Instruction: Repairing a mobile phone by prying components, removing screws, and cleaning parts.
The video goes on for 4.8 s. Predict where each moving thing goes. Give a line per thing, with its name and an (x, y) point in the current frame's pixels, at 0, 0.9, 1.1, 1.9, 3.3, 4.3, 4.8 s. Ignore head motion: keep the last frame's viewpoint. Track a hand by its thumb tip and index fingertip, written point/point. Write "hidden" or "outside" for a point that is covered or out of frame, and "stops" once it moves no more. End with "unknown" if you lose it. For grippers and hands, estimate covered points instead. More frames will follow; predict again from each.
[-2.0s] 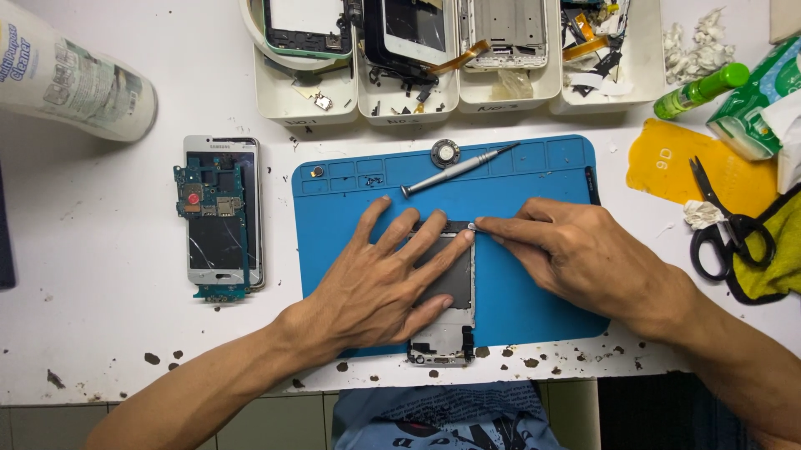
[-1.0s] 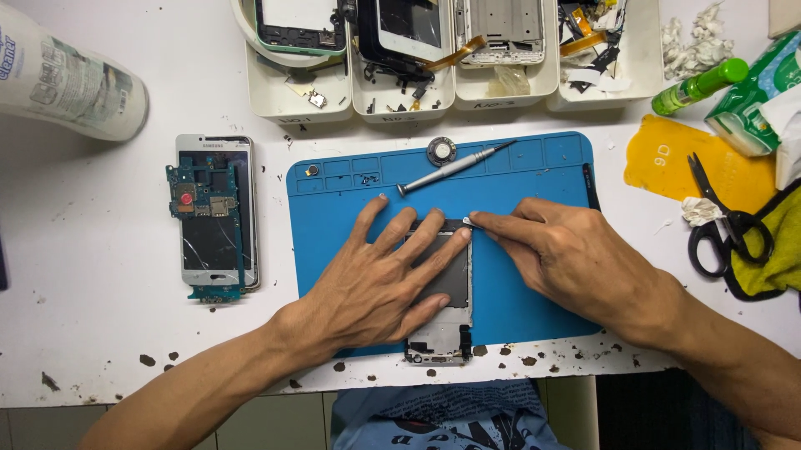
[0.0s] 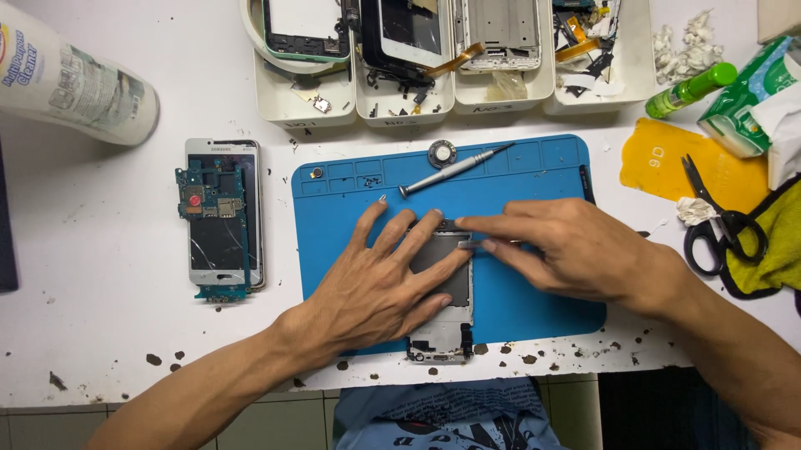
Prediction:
brass-handled scraper blade: (553, 239) (570, 230) (557, 237) (553, 246) (549, 247) (547, 242) (556, 230)
left hand: (450, 301)/(465, 247) (451, 302)/(464, 246) (449, 299)/(461, 247) (447, 298)/(457, 238) (450, 300)/(444, 250) (451, 302)/(446, 250) (378, 223)/(371, 220)
right hand: (489, 251)/(455, 219) (496, 255)/(483, 223) (486, 271)/(455, 224) (491, 243)/(460, 215) (489, 245)/(452, 215) (485, 242)/(450, 212) (484, 238)/(480, 205)

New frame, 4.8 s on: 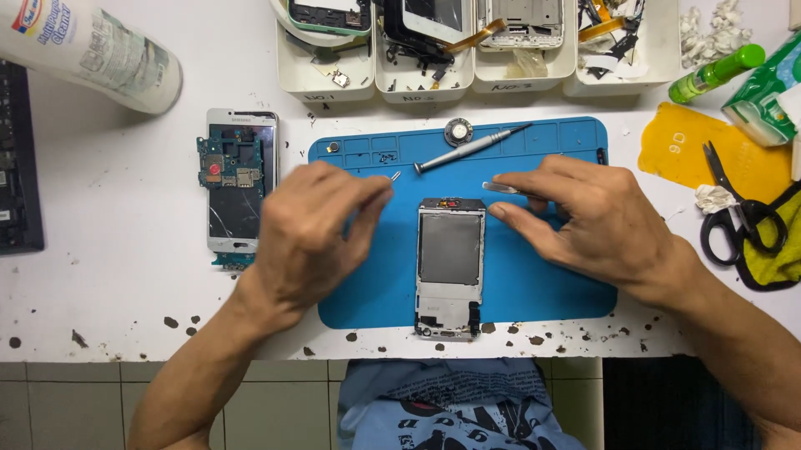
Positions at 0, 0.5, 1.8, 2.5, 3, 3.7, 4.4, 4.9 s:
brass-handled scraper blade: (571, 207) (558, 218) (546, 234) (542, 229) (555, 219) (564, 215) (522, 208) (598, 256)
left hand: (393, 194)/(386, 190) (382, 227)/(441, 212) (428, 250)/(427, 194) (429, 251)/(426, 194) (427, 250)/(432, 197) (423, 247)/(425, 199) (424, 266)/(429, 198) (397, 201)/(362, 206)
right hand: (497, 215)/(495, 182) (492, 231)/(470, 206) (483, 235)/(462, 215) (485, 229)/(461, 209) (493, 216)/(474, 198) (499, 219)/(479, 204) (456, 218)/(437, 200) (573, 252)/(559, 218)

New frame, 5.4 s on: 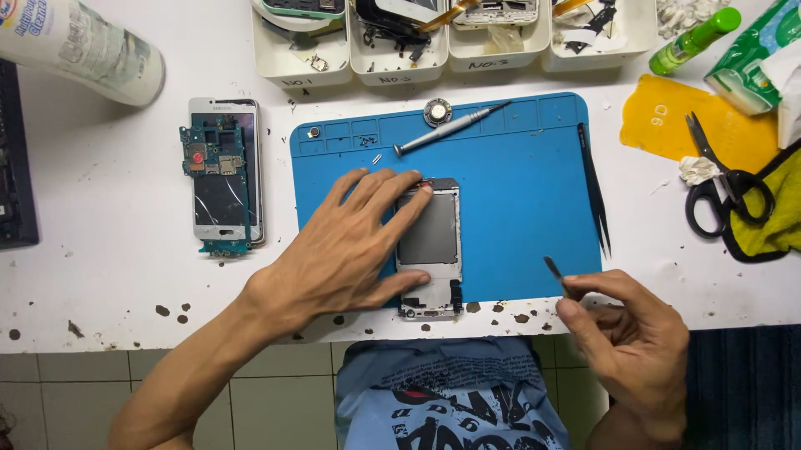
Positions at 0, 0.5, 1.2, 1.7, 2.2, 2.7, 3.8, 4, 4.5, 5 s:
silver phone mid-frame: (429, 249) (413, 251) (409, 252) (419, 245) (427, 242) (425, 236) stops
brass-handled scraper blade: (586, 319) (592, 321) (599, 338) (618, 325) (537, 302) (542, 299) (534, 298) (533, 296) (519, 292) (514, 288)
left hand: (431, 277)/(428, 191) (373, 247)/(357, 254) (418, 303)/(397, 205) (440, 267)/(387, 204) (457, 266)/(433, 210) (446, 264)/(444, 225) (429, 263)/(464, 220) (429, 260)/(463, 219) (439, 260)/(455, 214) (439, 259)/(451, 209)
right hand: (564, 306)/(568, 281) (589, 296)/(582, 287) (599, 318)/(590, 289) (625, 326)/(582, 280) (501, 275)/(493, 244) (491, 265)/(497, 249) (479, 265)/(480, 253) (478, 263)/(480, 252) (469, 257)/(469, 246) (468, 252)/(466, 242)

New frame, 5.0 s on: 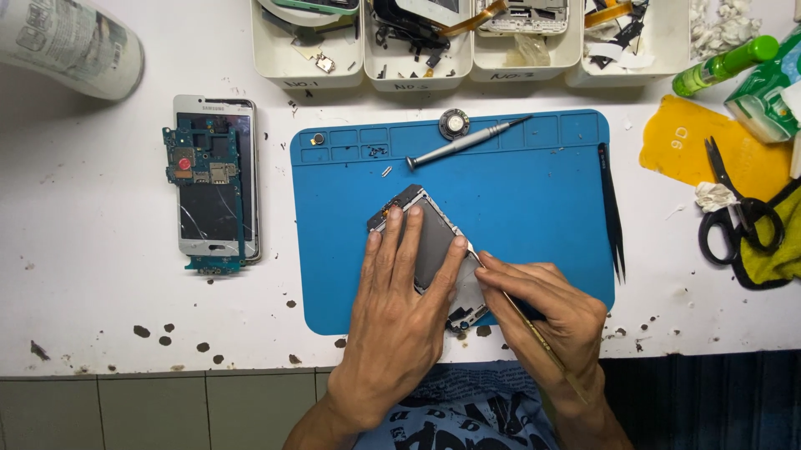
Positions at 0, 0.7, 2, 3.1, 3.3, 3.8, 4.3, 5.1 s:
right hand: (479, 280)/(480, 272) (477, 279)/(478, 263) (477, 280)/(477, 266) (476, 273)/(475, 264) (477, 276)/(476, 264) (471, 275)/(470, 261) stops

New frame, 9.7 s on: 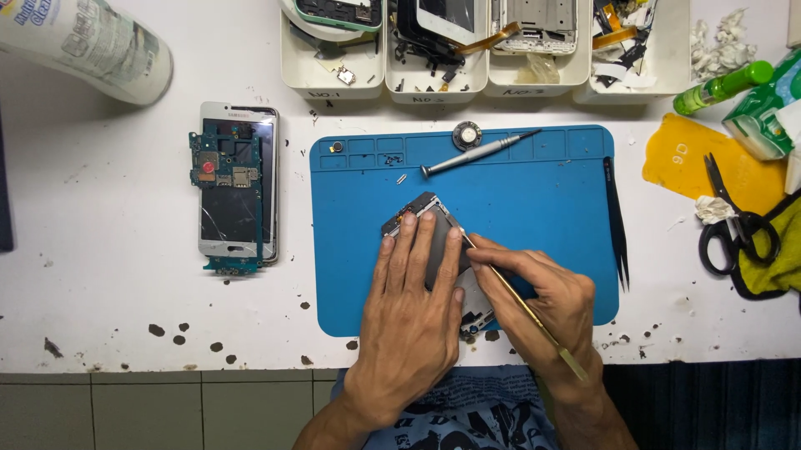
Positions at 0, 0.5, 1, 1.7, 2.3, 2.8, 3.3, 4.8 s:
brass-handled scraper blade: (522, 302) (524, 304) (522, 300) (519, 298) (519, 300) (517, 297) (513, 297) (588, 378)
left hand: (459, 288)/(458, 227) (460, 288)/(458, 228) (459, 287)/(459, 229) (459, 288)/(458, 227) (459, 289)/(460, 227) (458, 287)/(459, 227) (457, 287)/(456, 228) (492, 344)/(492, 324)
right hand: (473, 262)/(470, 252) (473, 264)/(468, 253) (474, 261)/(471, 248) (470, 260)/(467, 244) (469, 260)/(465, 247) (467, 258)/(463, 242) (465, 259)/(462, 241) (510, 356)/(517, 341)

